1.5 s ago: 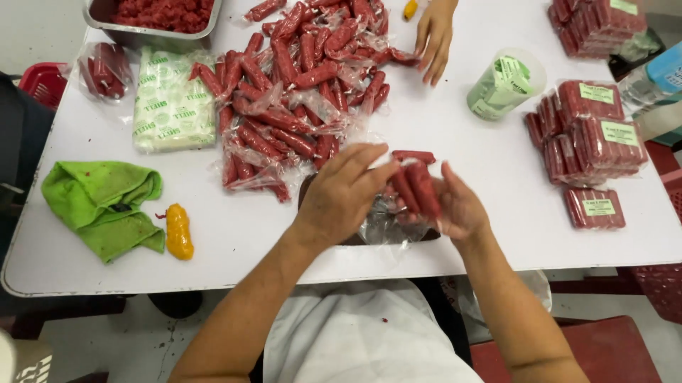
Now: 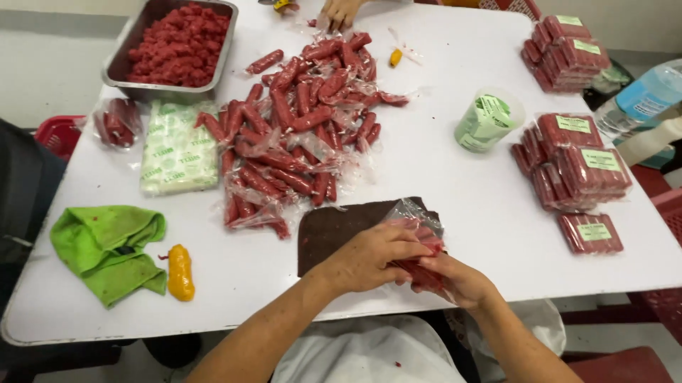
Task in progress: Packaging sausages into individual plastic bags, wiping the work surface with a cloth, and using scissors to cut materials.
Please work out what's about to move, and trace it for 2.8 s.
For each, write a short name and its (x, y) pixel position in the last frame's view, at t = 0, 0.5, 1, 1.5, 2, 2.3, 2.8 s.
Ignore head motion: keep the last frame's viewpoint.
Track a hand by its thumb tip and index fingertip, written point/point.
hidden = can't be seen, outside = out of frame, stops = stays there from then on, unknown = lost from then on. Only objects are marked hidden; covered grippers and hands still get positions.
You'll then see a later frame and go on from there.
bunch of red sausages: (420, 264) (389, 236) (387, 251) (385, 241) (314, 239) stops
left hand: (411, 276)/(436, 247) (381, 248)/(368, 222) (380, 263)/(368, 234) (395, 263)/(372, 229) (323, 253)/(305, 222) (342, 265)/(341, 251) (367, 284)/(374, 244)
right hand: (422, 265)/(400, 259) (428, 238)/(407, 222) (407, 252)/(398, 228) (434, 252)/(391, 225) (463, 239)/(466, 228) (440, 237)/(439, 226) (437, 243)/(437, 232)

